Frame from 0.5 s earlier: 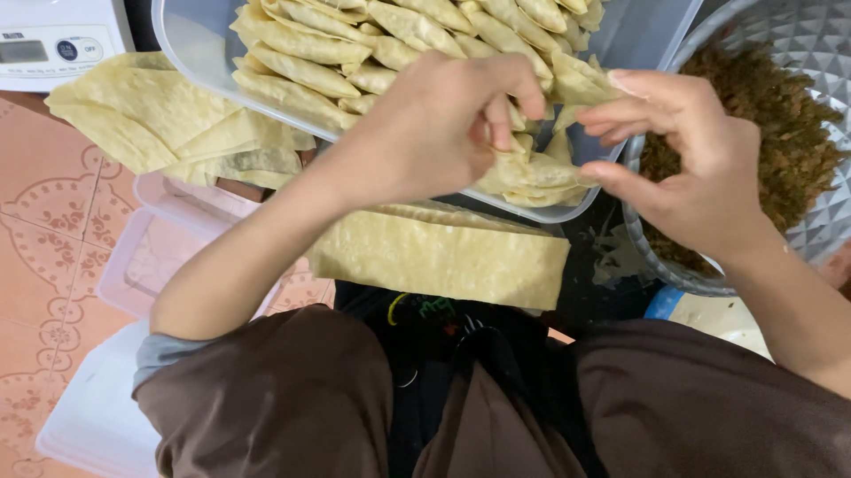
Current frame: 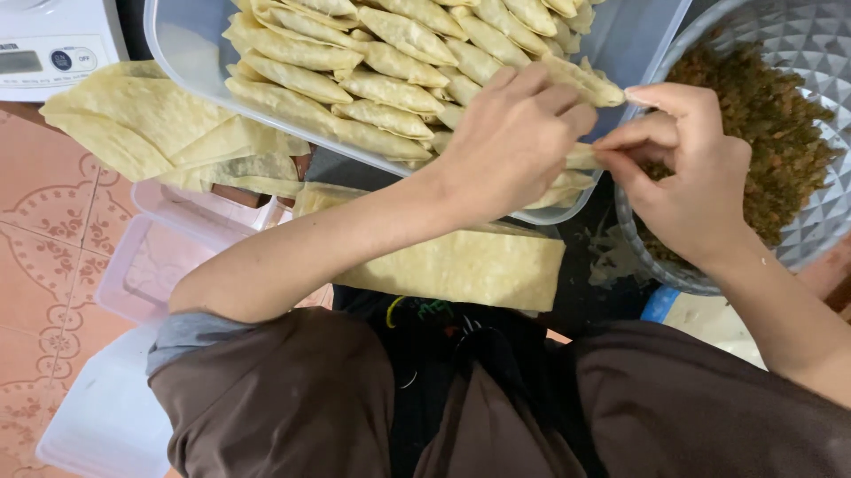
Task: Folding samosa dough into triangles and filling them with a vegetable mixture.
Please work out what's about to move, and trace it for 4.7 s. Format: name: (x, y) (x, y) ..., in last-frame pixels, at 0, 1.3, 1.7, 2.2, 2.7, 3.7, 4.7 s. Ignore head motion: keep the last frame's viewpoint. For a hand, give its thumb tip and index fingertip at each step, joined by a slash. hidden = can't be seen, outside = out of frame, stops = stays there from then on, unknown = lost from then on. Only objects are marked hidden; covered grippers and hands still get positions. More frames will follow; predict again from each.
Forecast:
thin samosa pastry wrapper: (452, 267) (452, 267) (452, 267) (428, 276) (461, 280) (545, 424) (536, 406)
folded samosa: (574, 157) (554, 193) stops
left hand: (552, 142)/(570, 126) (421, 234)/(406, 214) (327, 234)/(294, 229) (427, 303)/(429, 290) (393, 276)/(370, 255) (536, 439)/(558, 375) (502, 358)/(538, 315)
right hand: (603, 146)/(649, 100) (652, 377)/(714, 368) (504, 309)/(528, 287) (444, 308)/(492, 264) (480, 276)/(523, 249) (603, 420)/(674, 442) (555, 374)/(625, 399)

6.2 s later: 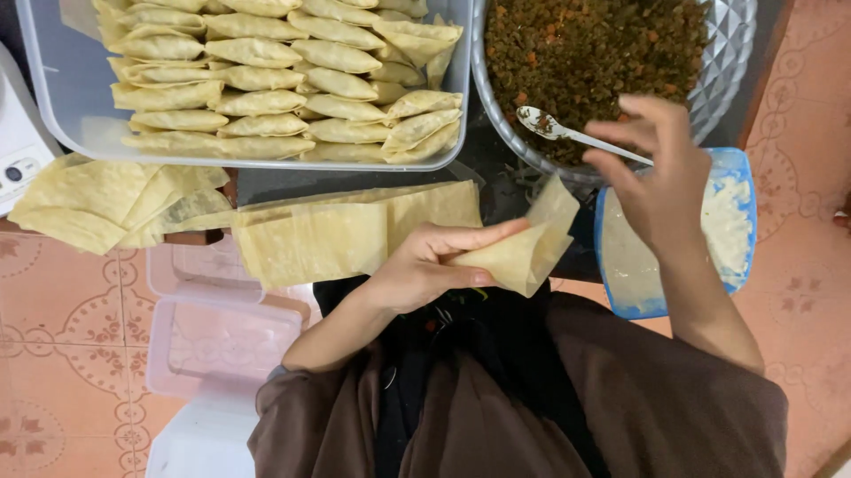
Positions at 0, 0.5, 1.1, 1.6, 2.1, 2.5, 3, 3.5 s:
thin samosa pastry wrapper: (524, 247) (460, 188) (496, 154) (555, 136) (490, 121) (553, 140) (570, 147) (574, 161)
white plastic spoon: (572, 134) (571, 99) (603, 107) (662, 99) (585, 135) (619, 133) (606, 165) (555, 118)
left hand: (488, 282)/(516, 230) (439, 222)/(435, 156) (484, 185)/(467, 115) (535, 164)/(528, 97) (472, 156)/(454, 101) (532, 168)/(527, 116) (531, 159)/(544, 106) (541, 184)/(550, 133)
right hand: (582, 162)/(620, 120) (592, 105)/(598, 81) (631, 119)/(650, 98) (692, 135)/(707, 123) (619, 145)/(636, 114) (665, 156)/(694, 154) (655, 184)/(637, 186) (615, 214)/(691, 142)

